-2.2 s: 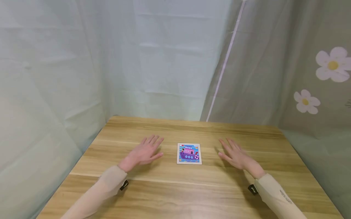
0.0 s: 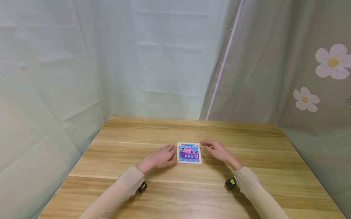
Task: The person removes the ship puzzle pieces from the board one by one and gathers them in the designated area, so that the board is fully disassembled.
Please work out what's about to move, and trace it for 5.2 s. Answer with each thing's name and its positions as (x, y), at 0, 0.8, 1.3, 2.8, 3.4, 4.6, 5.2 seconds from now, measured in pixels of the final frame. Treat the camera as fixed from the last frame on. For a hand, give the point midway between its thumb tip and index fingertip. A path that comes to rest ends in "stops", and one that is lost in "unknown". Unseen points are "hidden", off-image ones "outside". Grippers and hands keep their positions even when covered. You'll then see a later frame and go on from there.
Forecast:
blue sky puzzle piece: (195, 147) (195, 147) (196, 147) (195, 147) (196, 147) (206, 146) (210, 145)
left hand: (171, 155) (179, 155) (184, 157) stops
right hand: (196, 145) (193, 146) (191, 146) (189, 149) (190, 146) (200, 143) (204, 143)

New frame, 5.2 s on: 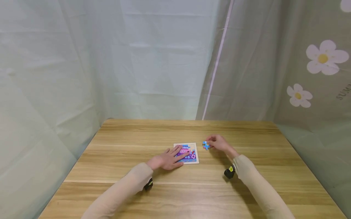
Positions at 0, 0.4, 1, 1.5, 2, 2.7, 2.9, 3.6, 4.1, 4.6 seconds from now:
right hand: (201, 143) (201, 142) (202, 143) (200, 140) (194, 142) (189, 144) (188, 144) (185, 146) stops

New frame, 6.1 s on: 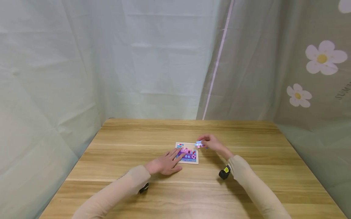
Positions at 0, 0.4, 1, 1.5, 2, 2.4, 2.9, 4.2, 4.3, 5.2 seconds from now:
puzzle piece with ship cabin windows: (200, 144) (206, 142) (211, 143) (215, 143) stops
right hand: (194, 142) (201, 141) (206, 141) (210, 141) (212, 141) (211, 142) (211, 143) (209, 137) (208, 137) (196, 139)

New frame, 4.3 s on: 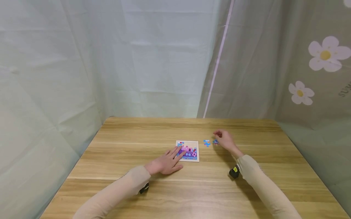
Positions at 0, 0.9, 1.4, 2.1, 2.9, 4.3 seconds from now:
right hand: (209, 135) (196, 137) (188, 140) (185, 142) (185, 143) (178, 142)

